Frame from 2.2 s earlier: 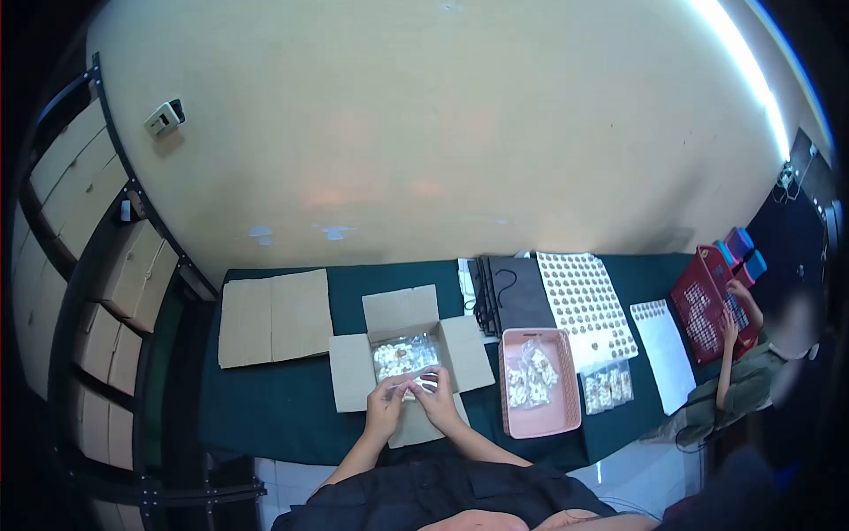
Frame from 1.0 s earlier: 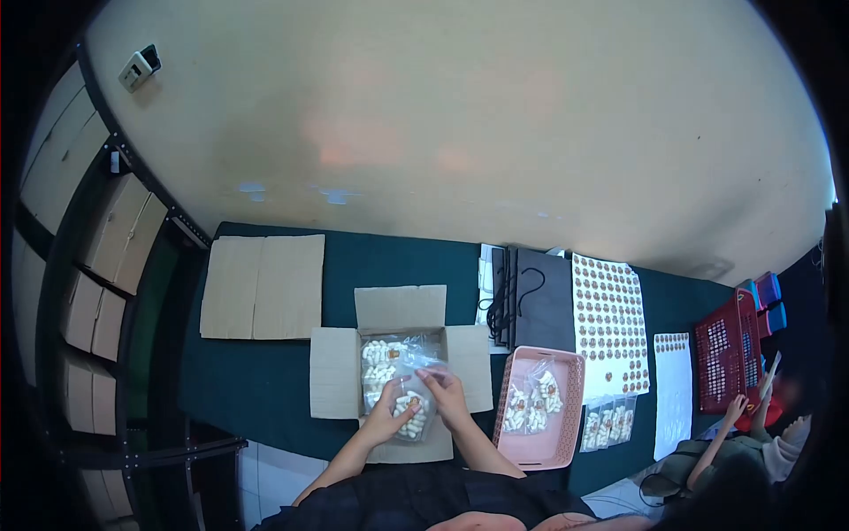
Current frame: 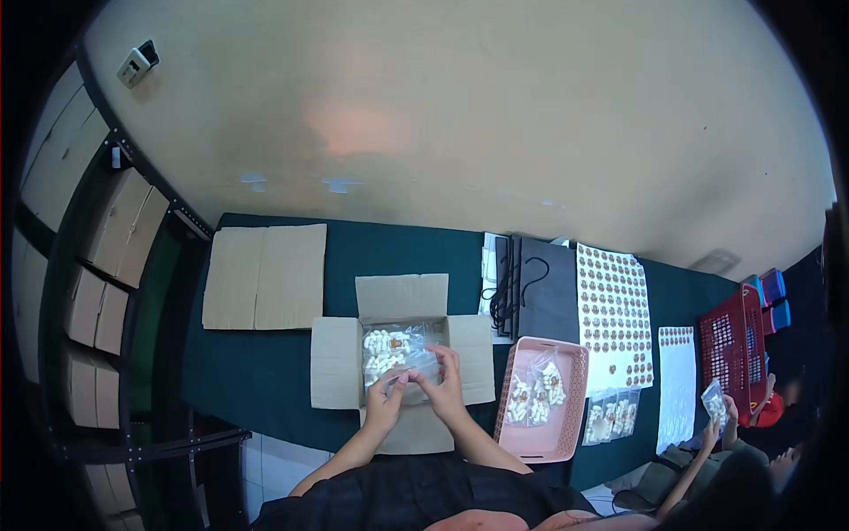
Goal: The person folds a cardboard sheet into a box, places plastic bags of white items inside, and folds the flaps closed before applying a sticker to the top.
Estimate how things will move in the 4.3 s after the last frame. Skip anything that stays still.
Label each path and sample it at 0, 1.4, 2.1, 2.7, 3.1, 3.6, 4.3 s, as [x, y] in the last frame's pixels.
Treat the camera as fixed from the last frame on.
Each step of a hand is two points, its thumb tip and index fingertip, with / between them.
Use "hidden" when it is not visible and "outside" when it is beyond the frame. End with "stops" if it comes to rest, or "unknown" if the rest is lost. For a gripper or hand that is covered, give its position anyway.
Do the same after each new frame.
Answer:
clear bag of white pieces: [413, 372] [399, 410] [390, 372] stops
clear bag of white pieces: [537, 396] [537, 396] [537, 386] [542, 396] [477, 396] [369, 402] [453, 399]
left hand: [405, 379]/[409, 370] [380, 381]/[384, 372] [392, 390]/[390, 369] [384, 415]/[387, 394] [371, 436]/[376, 411] [350, 424]/[358, 411] [439, 408]/[447, 401]
right hand: [426, 365]/[433, 348] [414, 410]/[411, 391] [532, 396]/[550, 389] [542, 415]/[544, 412] [467, 433]/[471, 423] [363, 429]/[381, 402] [473, 408]/[465, 396]

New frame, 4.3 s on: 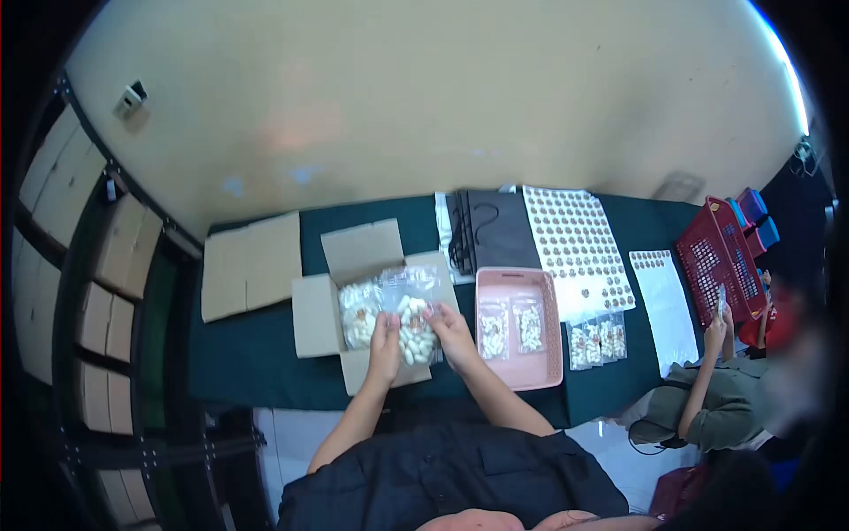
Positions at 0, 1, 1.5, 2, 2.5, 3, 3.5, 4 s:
clear bag of white pieces: [414, 319] [352, 316] [313, 311] [309, 305] [324, 328] [310, 330] [319, 325] [302, 335]
left hand: [394, 316]/[403, 314] [350, 317]/[355, 305] [322, 320]/[324, 308] [320, 312]/[326, 304] [346, 349]/[344, 322] [306, 309]/[315, 295] [325, 320]/[333, 313] [290, 311]/[304, 295]
right hand: [425, 313]/[419, 307] [370, 328]/[369, 310] [332, 321]/[334, 310] [332, 307]/[334, 304] [357, 299]/[354, 298] [346, 312]/[340, 303] [332, 315]/[342, 300] [345, 308]/[331, 311]

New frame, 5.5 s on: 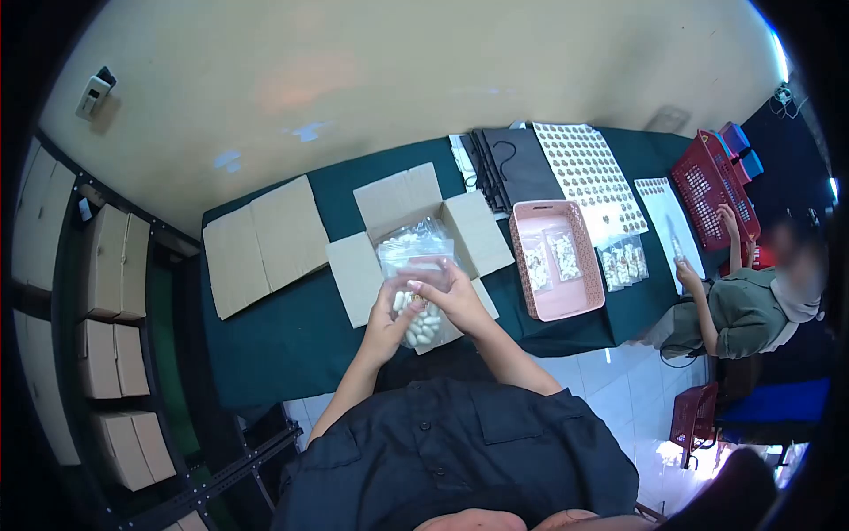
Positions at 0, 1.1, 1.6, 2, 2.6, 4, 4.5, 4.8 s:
cardboard box: [418, 255] [418, 255] [434, 250] [433, 244] [407, 293] stops
clear bag of white pieces: [421, 300] [413, 265] [439, 246] [439, 246] hidden hidden hidden hidden
left hand: [419, 299]/[414, 280] [344, 306]/[336, 294] [392, 327]/[411, 299] [404, 311]/[398, 286] [358, 277]/[363, 256] [408, 270]/[415, 250] [414, 264]/[419, 244] [415, 277]/[421, 256]
right hand: [422, 273]/[416, 261] [433, 270]/[431, 252] [477, 250]/[469, 232] [498, 254]/[505, 243] [395, 348]/[390, 331] [449, 309]/[448, 276] [441, 306]/[443, 279] [410, 309]/[431, 278]

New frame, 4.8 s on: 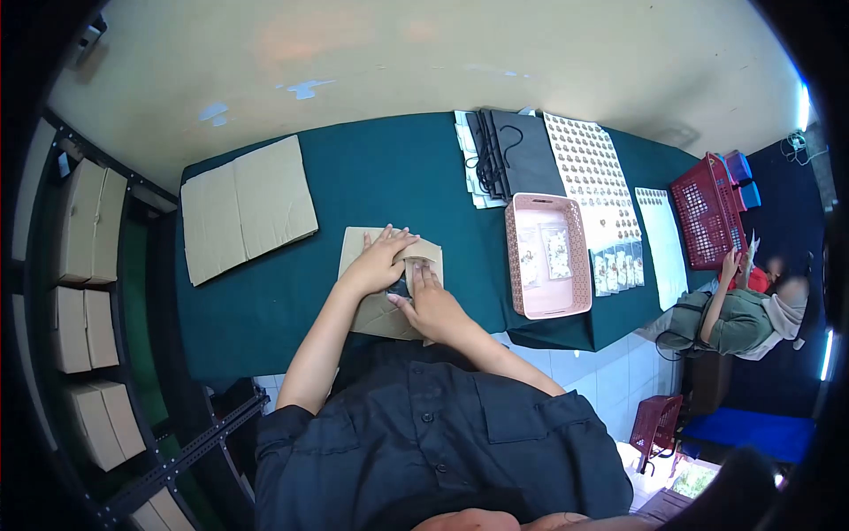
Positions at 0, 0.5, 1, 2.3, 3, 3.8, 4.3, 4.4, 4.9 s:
cardboard box: [393, 281] [390, 286] [392, 281] [436, 230] [435, 228] [448, 254] stops
small round sticker: [602, 222] [602, 222] [602, 222] [607, 220] [604, 197] [451, 248] [444, 251] [444, 250] [450, 245]
left hand: [405, 260]/[413, 238] [377, 306]/[353, 261] [375, 295]/[350, 259] [413, 248]/[388, 231] [415, 248]/[390, 231] [431, 266]/[408, 241] stops
right hand: [396, 296]/[422, 263] [451, 260]/[453, 254] [428, 269]/[442, 245] [604, 224]/[603, 223] [606, 201]/[603, 197] [455, 249]/[452, 244] [452, 254]/[452, 251] [454, 253]/[456, 250] [454, 253]/[458, 243]

